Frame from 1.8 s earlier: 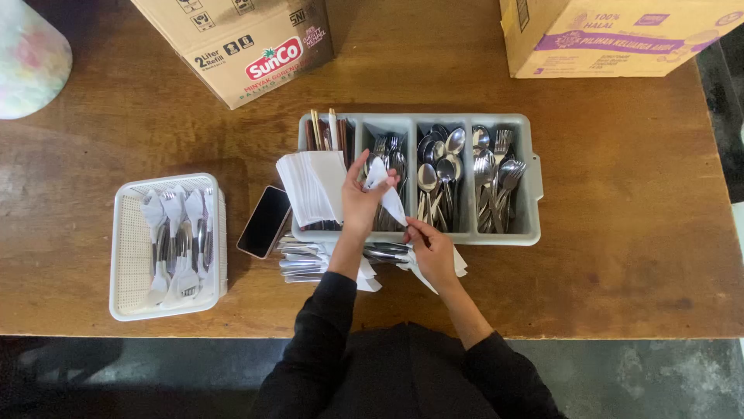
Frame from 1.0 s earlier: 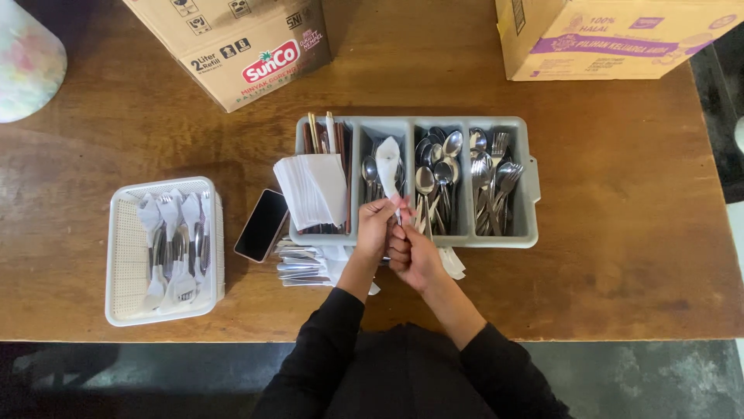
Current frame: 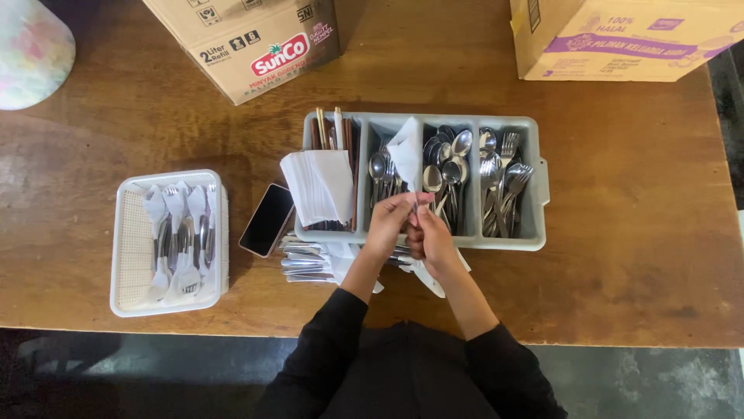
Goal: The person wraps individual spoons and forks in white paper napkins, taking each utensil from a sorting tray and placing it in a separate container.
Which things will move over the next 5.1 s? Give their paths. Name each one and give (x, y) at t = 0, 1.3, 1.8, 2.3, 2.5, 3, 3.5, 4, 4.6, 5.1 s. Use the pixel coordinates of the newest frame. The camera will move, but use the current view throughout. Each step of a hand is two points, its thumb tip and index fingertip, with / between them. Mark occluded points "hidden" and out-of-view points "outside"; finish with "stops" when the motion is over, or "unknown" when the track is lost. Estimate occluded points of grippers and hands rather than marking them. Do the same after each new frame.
napkin-wrapped cutlery set: (413, 184) (392, 185) (410, 225) (416, 248) (412, 249) hidden hidden hidden hidden hidden
white paper napkin: hidden hidden hidden hidden hidden hidden (333, 177) (333, 177) (338, 176) (357, 182)
left hand: (408, 199)/(426, 199) (397, 192)/(405, 198) (398, 234)/(399, 231) (398, 247)/(403, 240) (394, 240)/(397, 235) (323, 204)/(315, 191) (328, 201)/(321, 190) (336, 206)/(327, 192) (348, 202)/(351, 195) (356, 197)/(335, 184)
right hand: (426, 206)/(419, 225) (408, 220)/(404, 233) (438, 230)/(427, 217) (438, 252)/(441, 244) (427, 254)/(432, 245) (371, 219)/(375, 216) (341, 199)/(346, 192) (360, 198)/(379, 183) (347, 205)/(360, 192) (371, 198)/(389, 179)

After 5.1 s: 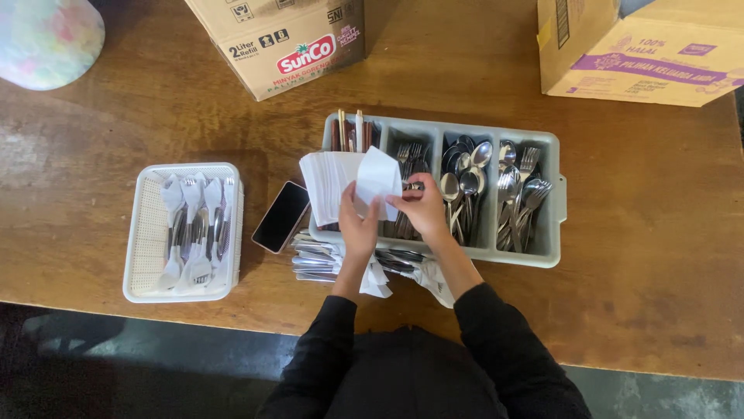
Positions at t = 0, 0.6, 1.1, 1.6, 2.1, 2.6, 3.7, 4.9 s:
white paper napkin: (379, 183) (421, 205) (424, 231) (422, 237) (423, 235) (423, 230) (447, 211) (445, 212)
left hand: (375, 197)/(355, 182) (366, 180)/(386, 157) (413, 202)/(429, 179) (384, 183)/(410, 170) (391, 180)/(413, 169) (401, 185)/(413, 167) (424, 213)/(422, 190) (393, 179)/(391, 173)
right hand: (389, 199)/(408, 181) (437, 245)/(441, 228) (442, 233)/(428, 237) (414, 244)/(422, 232) (419, 236)/(422, 225) (426, 220)/(421, 220) (461, 220)/(464, 201) (482, 204)/(477, 199)

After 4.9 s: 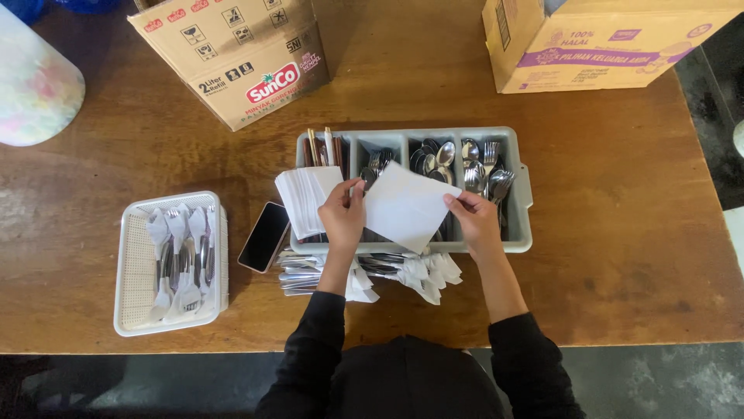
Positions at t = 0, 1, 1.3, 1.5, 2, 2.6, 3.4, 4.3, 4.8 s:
white paper napkin: (407, 206) (389, 186) (389, 187) (380, 189) (367, 191) (368, 190) (401, 176) (370, 178) (365, 180)
steel spoon: (439, 189) (439, 189) (439, 189) (439, 189) (439, 188) (438, 185) (393, 191) (434, 184) (435, 189)
steel spoon: (413, 194) (413, 194) (413, 194) (413, 194) (413, 194) (413, 194) (413, 194) (413, 194) (428, 195)
left hand: (360, 184)/(359, 179) (369, 201)/(382, 193) (375, 207)/(387, 198) (379, 213)/(378, 198) (361, 211)/(361, 201) (359, 207)/(365, 197) (390, 220)/(398, 208) (357, 201)/(360, 193) (353, 202)/(350, 193)
right hand: (448, 199)/(444, 195) (399, 225)/(403, 220) (399, 215)/(402, 207) (419, 208)/(422, 202) (438, 214)/(449, 200) (434, 192)/(436, 195) (406, 218)/(400, 214) (434, 205)/(440, 204) (443, 213)/(440, 222)

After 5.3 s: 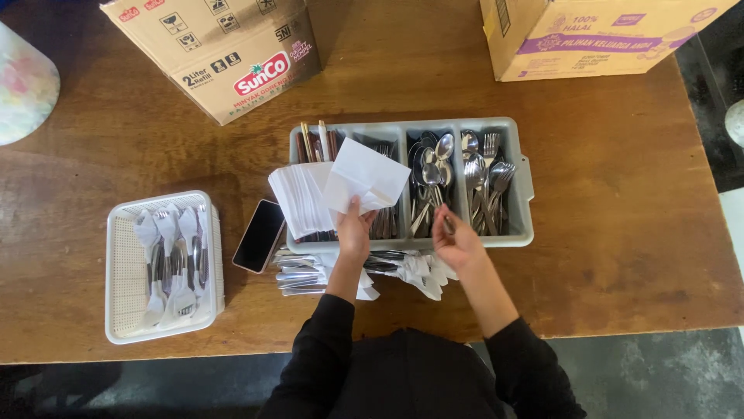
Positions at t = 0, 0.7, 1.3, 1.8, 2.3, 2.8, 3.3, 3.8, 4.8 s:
white paper napkin: (366, 177) (388, 173) (383, 175) (334, 197) (343, 195) (386, 189) (387, 182) (370, 197) (386, 188)
steel spoon: (438, 197) (378, 194) (363, 209) (327, 235) (335, 232) (378, 222) (390, 233) (387, 247) (401, 227)
steel fork: hidden hidden hidden hidden (380, 167) (374, 204) (392, 222) (388, 238) (403, 220)
left hand: (355, 200)/(353, 189) (371, 198)/(377, 189) (370, 195)/(375, 184) (320, 199)/(324, 190) (326, 202)/(329, 192) (373, 200)/(379, 192) (373, 190)/(389, 187) (369, 191)/(372, 204) (349, 169)/(334, 148)
right hand: (447, 209)/(442, 207) (400, 221)/(395, 211) (382, 227)/(379, 210) (371, 213)/(375, 215) (385, 192)/(385, 182) (390, 230)/(388, 218) (403, 240)/(399, 253) (398, 257)/(408, 266) (410, 231)/(406, 221)

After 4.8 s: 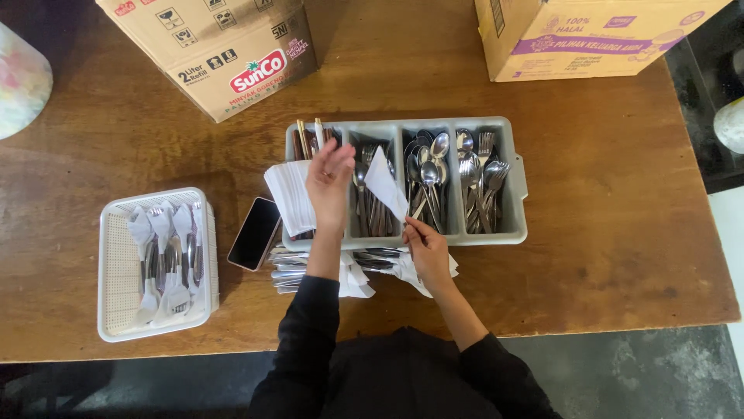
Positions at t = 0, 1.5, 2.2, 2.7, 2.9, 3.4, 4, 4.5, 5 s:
white paper napkin: (385, 185) (385, 172) (392, 165) (411, 148) (398, 152) (401, 155) (392, 192) (412, 246) (415, 249)
steel spoon: (402, 218) (395, 213) (405, 211) (421, 193) (411, 197) (410, 205) (396, 237) (391, 243) (393, 245)
steel fork: (402, 218) (395, 213) (405, 211) (421, 193) (411, 197) (410, 205) (396, 237) (391, 243) (393, 245)
left hand: (349, 166)/(333, 145) (390, 198)/(399, 208) (407, 200)/(413, 208) (423, 200)/(434, 203) (411, 199)/(422, 201) (405, 194)/(419, 196) (398, 233)/(403, 236) (391, 249)/(386, 245) (383, 243)/(384, 239)
right hand: (409, 228)/(405, 218) (406, 226)/(415, 243) (414, 227)/(427, 247) (430, 211)/(421, 224) (420, 212)/(411, 227) (418, 218)/(409, 233) (391, 251)/(398, 267) (416, 239)/(418, 229) (414, 244)/(419, 236)

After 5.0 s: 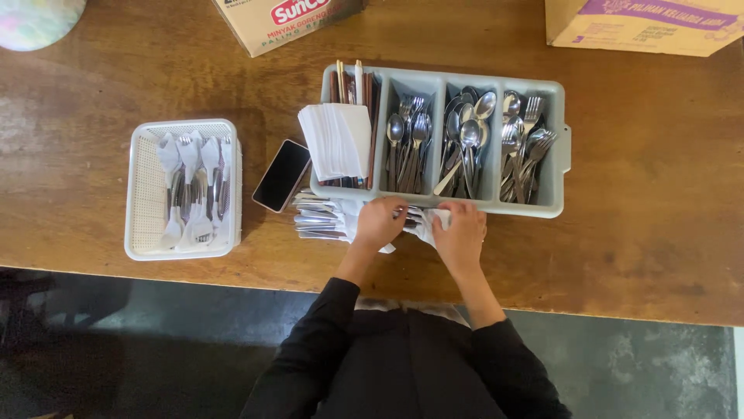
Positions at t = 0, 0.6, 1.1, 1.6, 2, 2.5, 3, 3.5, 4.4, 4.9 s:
white paper napkin: hidden (354, 138) (366, 161) (415, 156) (434, 171) (442, 175) (444, 169) (445, 188) (435, 171) (444, 180)
left hand: (405, 210)/(405, 205) (350, 164)/(345, 157) (356, 168)/(348, 161) (348, 152)/(336, 156) (423, 178)/(422, 188) (422, 176)/(414, 179) (423, 170)/(413, 164) (438, 170)/(441, 154) (415, 159)/(405, 132) (422, 156)/(424, 149)
right hand: (438, 214)/(444, 206) (354, 166)/(367, 160) (368, 184)/(385, 168) (426, 186)/(440, 161) (438, 188)/(452, 168) (440, 193)/(459, 176) (441, 191)/(458, 175) (459, 176)/(438, 173) (458, 162)/(462, 154) (462, 167)/(464, 157)

